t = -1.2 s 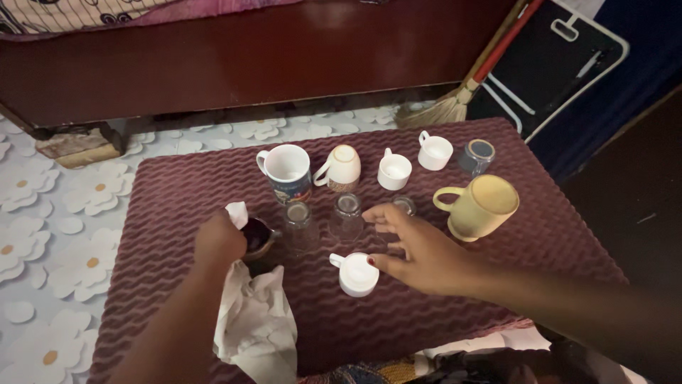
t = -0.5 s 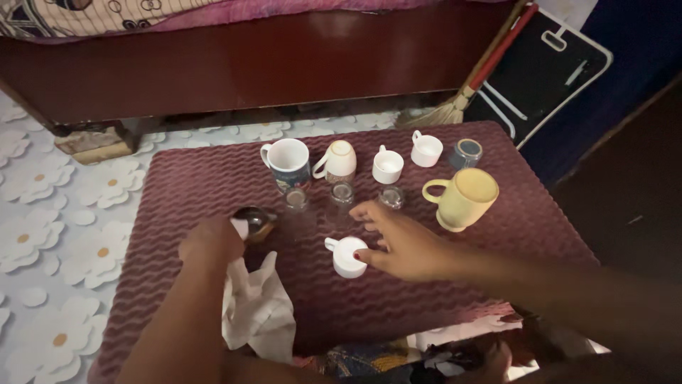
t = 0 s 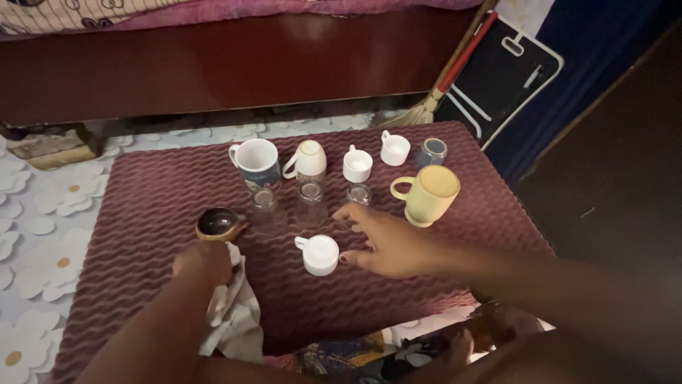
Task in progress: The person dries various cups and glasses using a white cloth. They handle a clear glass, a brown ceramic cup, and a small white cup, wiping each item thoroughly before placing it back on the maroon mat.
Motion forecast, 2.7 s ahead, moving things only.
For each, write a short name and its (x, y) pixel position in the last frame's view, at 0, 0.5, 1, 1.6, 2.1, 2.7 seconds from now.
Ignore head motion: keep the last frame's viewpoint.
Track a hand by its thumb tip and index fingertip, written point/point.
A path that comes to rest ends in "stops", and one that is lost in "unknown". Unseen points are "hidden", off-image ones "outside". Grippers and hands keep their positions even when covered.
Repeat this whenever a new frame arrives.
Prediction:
white cloth: (234, 311) (276, 311) (306, 294) (343, 197) (361, 279) (364, 291)
brown ceramic cup: hidden hidden (351, 266) (383, 220) (388, 249) (381, 247)
left hand: (224, 272)/(220, 260) (305, 272)/(308, 261) (338, 275)/(325, 262) (347, 199)/(337, 183) (345, 202)/(375, 207) (329, 207)/(349, 201)
right hand: (343, 261)/(338, 218) (352, 263)/(344, 225) (360, 282)/(335, 233) (373, 250)/(370, 235) (390, 284)/(379, 257) (388, 287)/(402, 269)

